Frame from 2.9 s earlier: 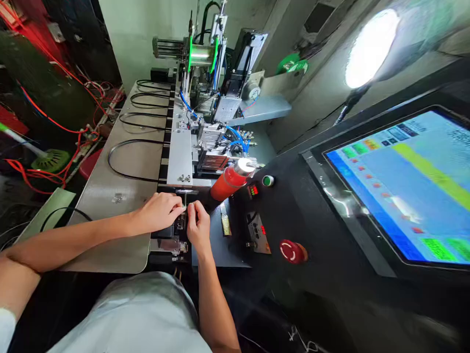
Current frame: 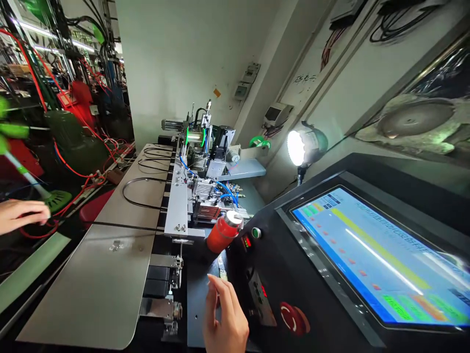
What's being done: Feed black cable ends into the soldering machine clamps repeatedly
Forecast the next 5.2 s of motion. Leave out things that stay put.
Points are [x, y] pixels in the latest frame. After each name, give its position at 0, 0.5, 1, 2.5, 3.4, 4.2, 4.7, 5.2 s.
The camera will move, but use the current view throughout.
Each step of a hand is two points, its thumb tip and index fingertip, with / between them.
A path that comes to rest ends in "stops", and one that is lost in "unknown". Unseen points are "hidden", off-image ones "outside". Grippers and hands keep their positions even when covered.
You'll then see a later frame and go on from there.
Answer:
black cable: [95, 224] [95, 224] [81, 227] [97, 245] [90, 239] [89, 234] stops
right hand: [214, 288]/[206, 277] [211, 287]/[203, 276] [208, 286]/[203, 276] [191, 272]/[186, 282] [196, 265]/[193, 276] [187, 255]/[187, 269] [197, 263]/[191, 272] [194, 268]/[186, 259]

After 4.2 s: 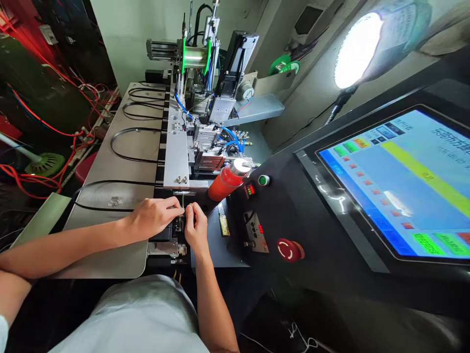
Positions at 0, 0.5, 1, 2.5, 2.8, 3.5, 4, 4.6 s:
black cable: [76, 196] [76, 198] [74, 198] [90, 173] stops
black cable: hidden hidden hidden hidden [40, 249] [83, 192] [75, 198] [73, 195]
left hand: [176, 212]/[181, 213] [169, 211]/[172, 209] [166, 211]/[165, 213] [76, 195]/[71, 194] [66, 180]/[58, 188] [187, 224]/[185, 230] [188, 221]/[183, 230] [179, 208]/[175, 216]
right hand: [189, 206]/[189, 218] [199, 212]/[193, 219] [196, 216]/[188, 209] unknown

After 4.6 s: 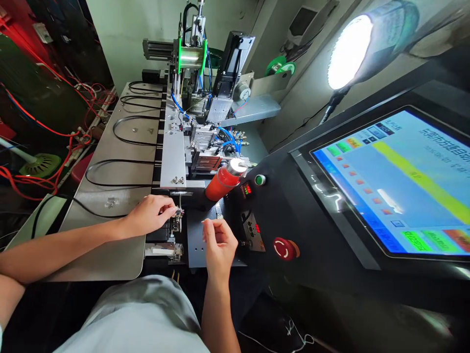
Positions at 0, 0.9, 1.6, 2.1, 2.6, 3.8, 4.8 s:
black cable: [68, 197] [71, 199] [65, 199] [68, 199] [57, 203] [60, 199] [54, 184]
left hand: [176, 208]/[172, 217] [176, 209]/[171, 218] [176, 210]/[172, 214] [171, 214]/[178, 214] [170, 214]/[174, 216] [164, 212]/[159, 215] unknown
right hand: [205, 219]/[203, 229] [205, 222]/[203, 232] [186, 207]/[187, 219] [186, 206]/[186, 219] [185, 206]/[187, 220] [225, 229]/[219, 219] [237, 241]/[230, 233]

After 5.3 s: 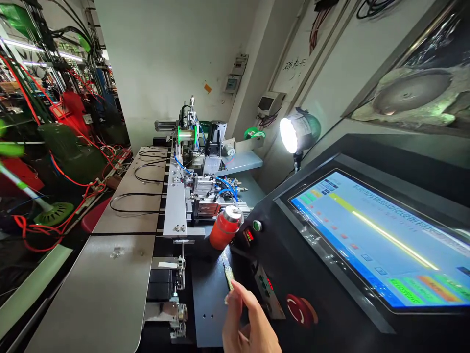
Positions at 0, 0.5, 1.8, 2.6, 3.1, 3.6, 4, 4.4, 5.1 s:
black cable: [92, 234] [90, 237] [100, 252] [91, 251] [80, 253] [82, 253] [94, 240] [107, 243] [103, 239]
right hand: [236, 291]/[230, 283] [227, 294]/[222, 283] [195, 275]/[191, 287] [203, 276]/[200, 288] [189, 286]/[191, 304] [190, 292]/[189, 305] [176, 325]/[183, 346] [192, 300]/[188, 310] [203, 287]/[199, 297]

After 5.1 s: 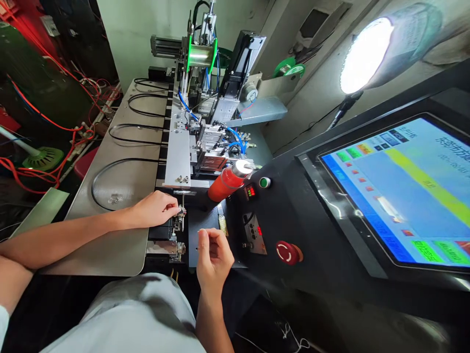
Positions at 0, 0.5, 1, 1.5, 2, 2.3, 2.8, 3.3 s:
black cable: [93, 186] [92, 186] [92, 184] [88, 178] [88, 177] [88, 178] stops
left hand: [179, 209]/[171, 217] [179, 208]/[173, 216] [180, 208]/[173, 217] [177, 209]/[178, 208] [174, 211]/[180, 213] [166, 210]/[166, 209] [166, 210]/[164, 212] [165, 210]/[163, 212]
right hand: [202, 231]/[198, 239] [201, 230]/[197, 238] [192, 210]/[190, 221] [189, 207]/[188, 218] [192, 207]/[190, 219] [196, 216]/[187, 210] [200, 217]/[192, 215] [206, 229]/[199, 227]

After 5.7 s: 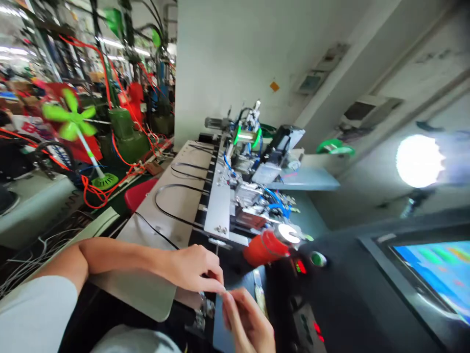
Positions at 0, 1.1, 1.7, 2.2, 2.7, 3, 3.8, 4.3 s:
black cable: [136, 213] [143, 221] [131, 218] [128, 222] [129, 225] [131, 225] [133, 221] [132, 221]
left hand: [219, 291]/[217, 293] [225, 274]/[219, 281] [217, 257]/[209, 263] [215, 257]/[206, 263] [215, 257]/[208, 263] [214, 257]/[208, 258] [203, 254]/[201, 252] [200, 254]/[195, 255]
right hand: [223, 294]/[224, 315] [228, 281]/[225, 286] [251, 282]/[244, 291] [248, 283]/[242, 293] [224, 256]/[223, 272] [224, 254]/[223, 271] [232, 273]/[223, 264] [247, 278]/[240, 266]

